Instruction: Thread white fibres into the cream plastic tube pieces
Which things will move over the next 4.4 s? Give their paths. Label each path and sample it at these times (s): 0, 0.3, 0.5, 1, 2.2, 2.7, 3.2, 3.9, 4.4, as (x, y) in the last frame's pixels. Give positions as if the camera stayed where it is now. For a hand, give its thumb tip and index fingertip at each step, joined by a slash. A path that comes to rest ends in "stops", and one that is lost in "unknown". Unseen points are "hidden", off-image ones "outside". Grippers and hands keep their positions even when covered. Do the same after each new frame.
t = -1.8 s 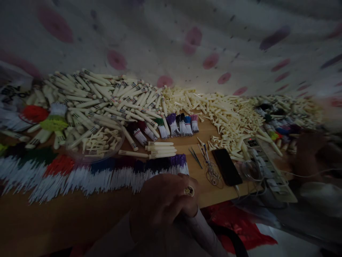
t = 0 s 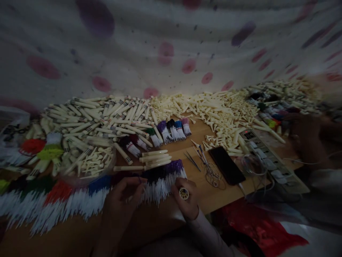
cream plastic tube barrel: (184, 193) (181, 197) (181, 197) (178, 196) (171, 189) (170, 190) (175, 187) (176, 189) (176, 191)
thin white fibre stick: (143, 185) (163, 204) (169, 205) hidden hidden hidden hidden hidden hidden
left hand: (142, 183)/(141, 186) (154, 200)/(152, 197) (159, 208)/(157, 205) (159, 204)/(168, 203) (154, 202)/(156, 189) unknown
right hand: (172, 185)/(180, 199) (167, 189)/(175, 201) (167, 189)/(175, 202) (167, 188)/(174, 200) (165, 185)/(168, 195) (163, 182)/(169, 196) (166, 181)/(175, 196) (167, 182)/(175, 199) (167, 183)/(173, 197)

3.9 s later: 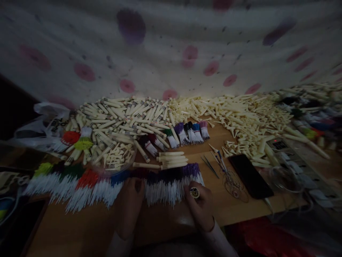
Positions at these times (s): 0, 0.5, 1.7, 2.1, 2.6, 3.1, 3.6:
cream plastic tube barrel: (194, 193) (195, 195) (192, 195) (191, 195) (192, 193) (188, 191) (189, 189)
left hand: (141, 180)/(141, 183) (140, 183)/(140, 185) (166, 201)/(165, 196) (176, 205)/(184, 201) (183, 196)/(187, 192) (182, 197)/(184, 188) (181, 197)/(187, 186)
right hand: (185, 185)/(193, 203) (186, 186)/(192, 201) (183, 190)/(184, 198) (184, 190)/(184, 198) (183, 188)/(184, 195) stops

